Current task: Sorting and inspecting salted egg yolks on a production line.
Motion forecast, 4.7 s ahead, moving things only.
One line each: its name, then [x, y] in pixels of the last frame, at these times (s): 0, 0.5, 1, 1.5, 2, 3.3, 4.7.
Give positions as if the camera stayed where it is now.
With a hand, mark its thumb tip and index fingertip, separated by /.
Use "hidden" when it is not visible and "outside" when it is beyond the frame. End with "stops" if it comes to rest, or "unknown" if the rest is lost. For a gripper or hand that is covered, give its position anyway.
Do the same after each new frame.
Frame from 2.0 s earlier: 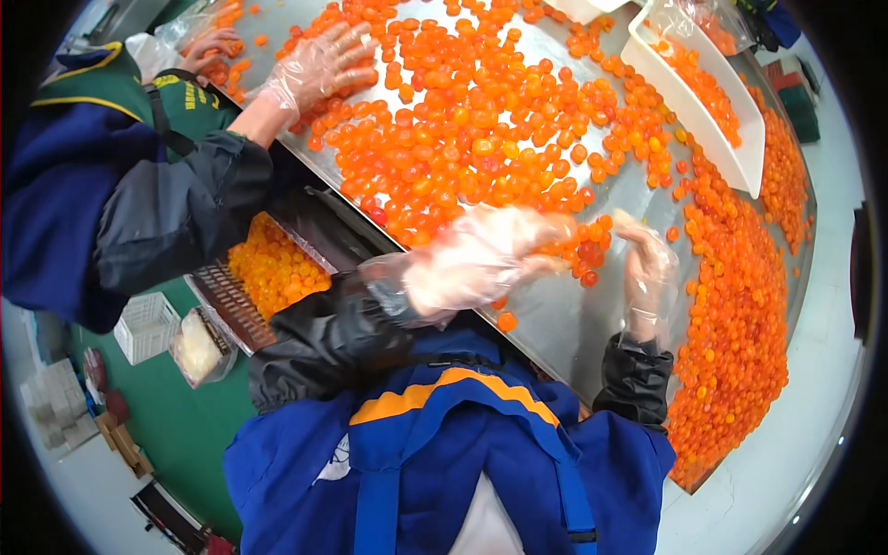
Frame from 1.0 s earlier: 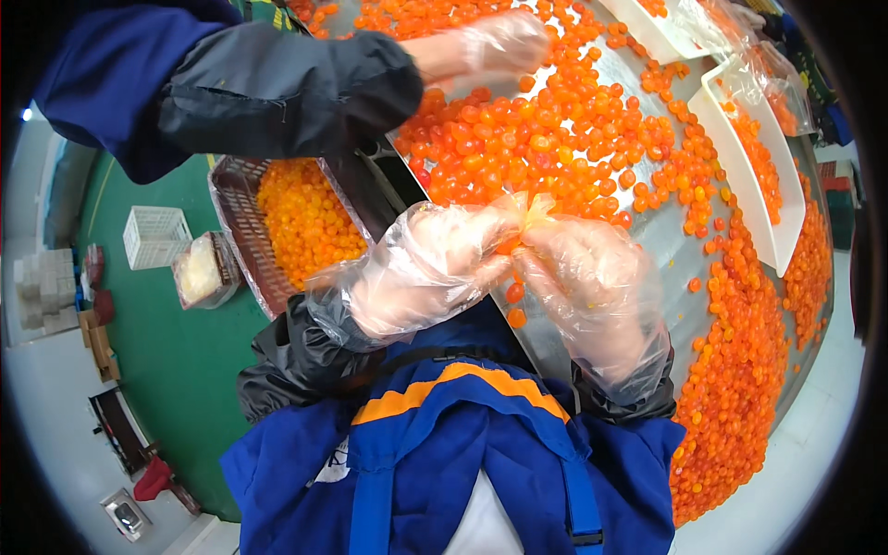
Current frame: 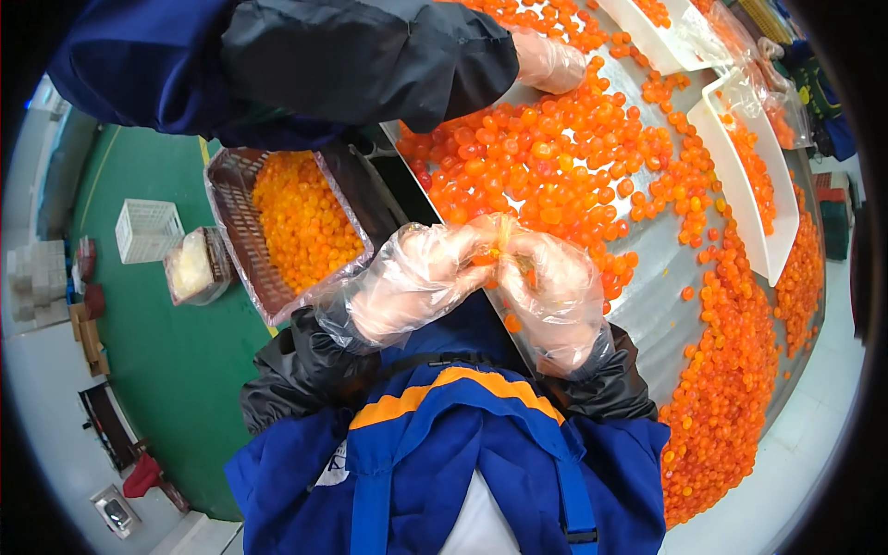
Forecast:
orange egg yolk: hidden hidden hidden hidden hidden [467, 178] [436, 194]
left hand: [492, 273]/[494, 238] [478, 269]/[488, 241] [494, 281]/[492, 236] [474, 237]/[474, 215] [517, 205]/[524, 198] [473, 200]/[470, 162] [451, 211]/[435, 173]
right hand: [506, 261]/[510, 243] [497, 265]/[501, 252] [507, 265]/[506, 241] [654, 266]/[653, 257] [646, 271]/[642, 267] [500, 181]/[494, 156] [544, 226]/[540, 218]

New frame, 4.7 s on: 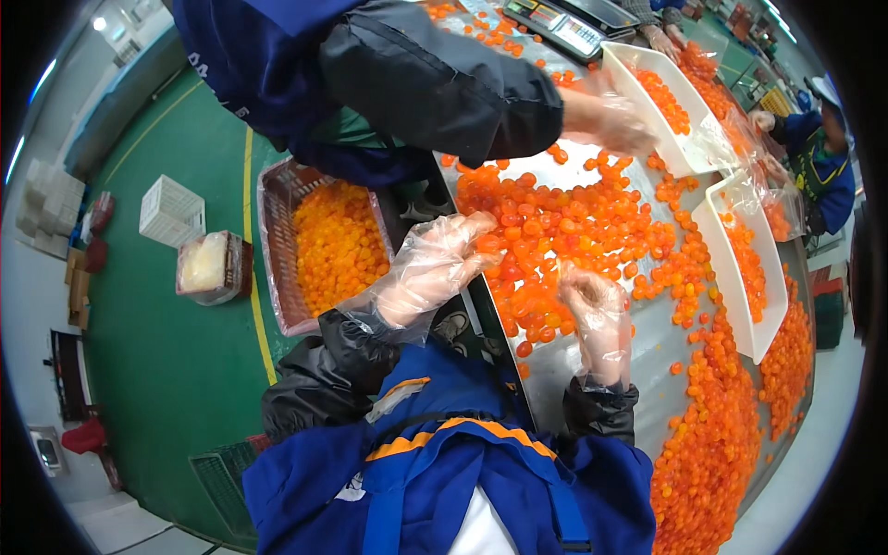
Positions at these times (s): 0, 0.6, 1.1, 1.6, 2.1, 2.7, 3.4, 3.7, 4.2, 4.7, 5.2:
left hand: [496, 258]/[489, 226] [514, 288]/[524, 267] [549, 278]/[551, 218] [583, 360]/[610, 321] [582, 273]/[585, 229] [563, 287]/[571, 240] [529, 357]/[531, 352] [521, 335]/[529, 324] [521, 319]/[538, 276] [549, 306]/[557, 253] [550, 296]/[554, 247]
right hand: [563, 289]/[561, 282] [619, 338]/[617, 334] [624, 351]/[623, 346] [630, 373]/[629, 367] [622, 387]/[621, 382] [619, 379]/[618, 372] [614, 379]/[614, 373] [619, 382]/[619, 375] [615, 382]/[615, 375] [614, 380]/[614, 375] [610, 375]/[609, 370]

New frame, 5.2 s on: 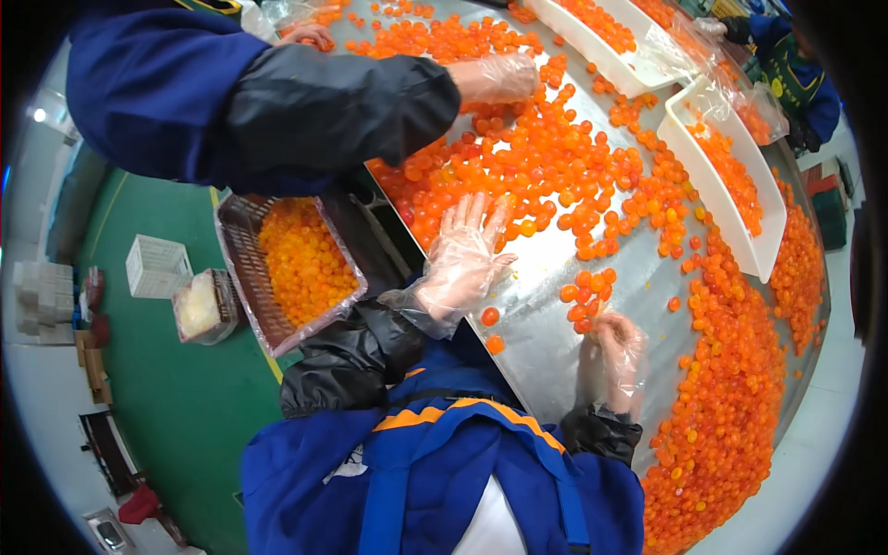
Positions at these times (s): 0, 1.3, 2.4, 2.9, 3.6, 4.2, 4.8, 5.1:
small cluster of egg yolks: [588, 297] [588, 297] [588, 297] [588, 297] [588, 297] [591, 288] [597, 262] [585, 269]
heap of egg yolks: hidden [667, 475] [669, 464] [668, 465] [657, 455] [626, 401] stops
left hand: [510, 256]/[502, 202] [495, 248]/[503, 234] [493, 249]/[499, 228] [491, 249]/[499, 228] [496, 255]/[508, 231] [565, 368]/[599, 351] [550, 324]/[572, 287] [514, 318]/[532, 283]
right hand: [599, 325]/[598, 319] [645, 549]/[654, 543] [678, 466]/[704, 471] [670, 466]/[702, 471] [644, 456]/[682, 447] [590, 424]/[632, 379] [733, 449]/[762, 436] [727, 431]/[762, 418]

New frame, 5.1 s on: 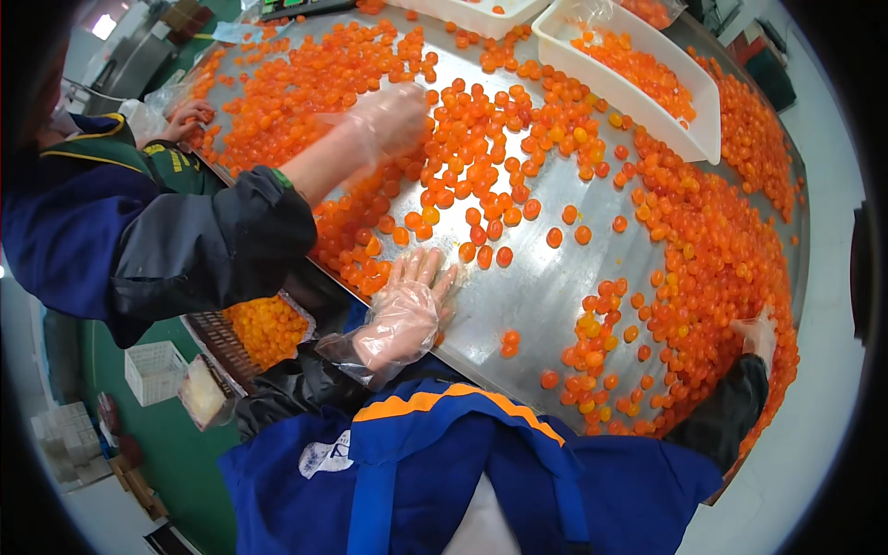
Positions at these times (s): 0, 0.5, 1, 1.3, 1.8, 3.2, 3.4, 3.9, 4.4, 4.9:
heap of egg yolks: [604, 354] [604, 354] [604, 354] [604, 354] [604, 354] [625, 366] [621, 366] [617, 361] [596, 349] [574, 355]
left hand: [450, 302]/[455, 262] [448, 290]/[456, 253] [456, 284]/[469, 246] [454, 285]/[469, 247] [453, 285]/[468, 248] [472, 310]/[493, 279] [472, 312]/[494, 280] [476, 317]/[496, 283] [485, 310]/[499, 285] [485, 310]/[503, 285]
right hand: [739, 328]/[773, 301] [735, 331]/[762, 295] [744, 314]/[761, 303] [747, 319]/[757, 309] [730, 328]/[744, 300] [686, 349]/[711, 313] [681, 352]/[705, 313] [668, 353]/[689, 310] [661, 341]/[672, 301] [644, 337]/[655, 298]

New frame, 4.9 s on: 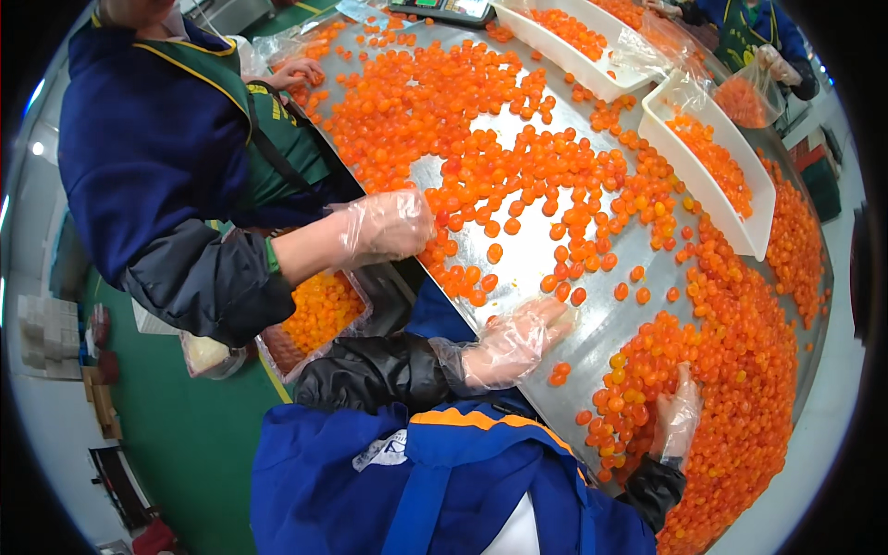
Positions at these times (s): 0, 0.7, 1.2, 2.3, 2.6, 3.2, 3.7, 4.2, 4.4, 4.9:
yellow-orange egg yolk: hidden hidden hidden hidden hidden [593, 305] [593, 305] [611, 308] [632, 319] [620, 321]
heap of egg yolks: [641, 384] [640, 381] [637, 381] [638, 379] [628, 360] [622, 384] [595, 365] [561, 370] stops
left hand: [548, 340]/[571, 322] [547, 340]/[570, 322] [549, 339]/[571, 322] [551, 340]/[569, 324] [547, 341]/[567, 325] [541, 342]/[570, 321] [582, 284]/[604, 274] [599, 304]/[599, 301] [621, 320]/[616, 328] [615, 331]/[620, 312]
right hand: [665, 399]/[683, 368] [669, 381]/[679, 363] [662, 371]/[671, 360] [689, 359]/[704, 342] [644, 341]/[664, 316] [673, 413]/[702, 393] [611, 390]/[642, 361] [642, 369]/[652, 345] [643, 351]/[646, 336] [628, 345]/[637, 332]

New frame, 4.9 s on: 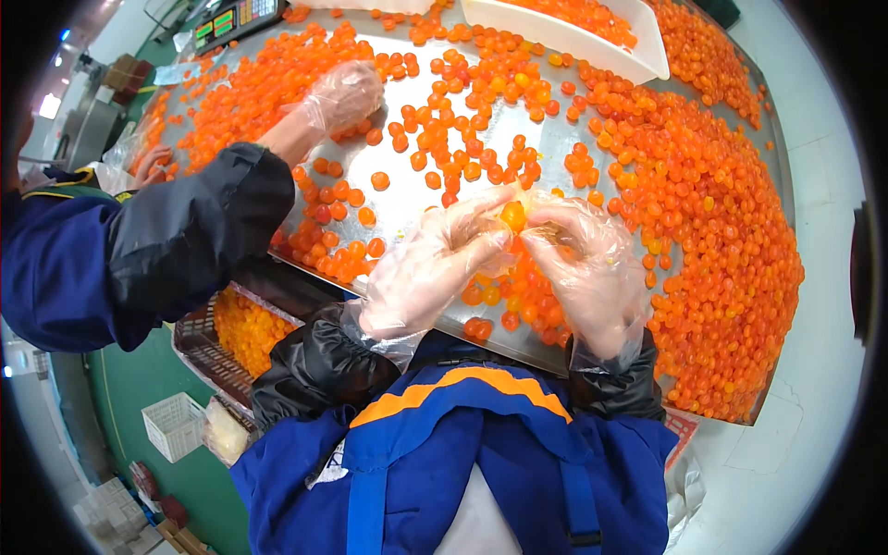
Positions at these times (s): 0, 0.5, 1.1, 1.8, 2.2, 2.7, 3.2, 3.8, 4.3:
yellow-orange egg yolk: [513, 216] [500, 231] [488, 228] [481, 238] [472, 238] [466, 238] [456, 236] [454, 250] hidden
left hand: [506, 232]/[511, 206] [491, 255]/[492, 216] [485, 256]/[483, 211] [478, 265]/[477, 234] [470, 263]/[476, 232] [469, 266]/[472, 237] [462, 266]/[466, 241] [443, 257]/[457, 231] [415, 253]/[415, 240]
right hand: [532, 239]/[536, 219] [520, 243]/[520, 225] [514, 251]/[515, 234] [497, 253]/[499, 237] [488, 256]/[487, 239] [490, 254]/[485, 237] [481, 255]/[473, 235] [470, 252]/[461, 244] [502, 241]/[494, 245]

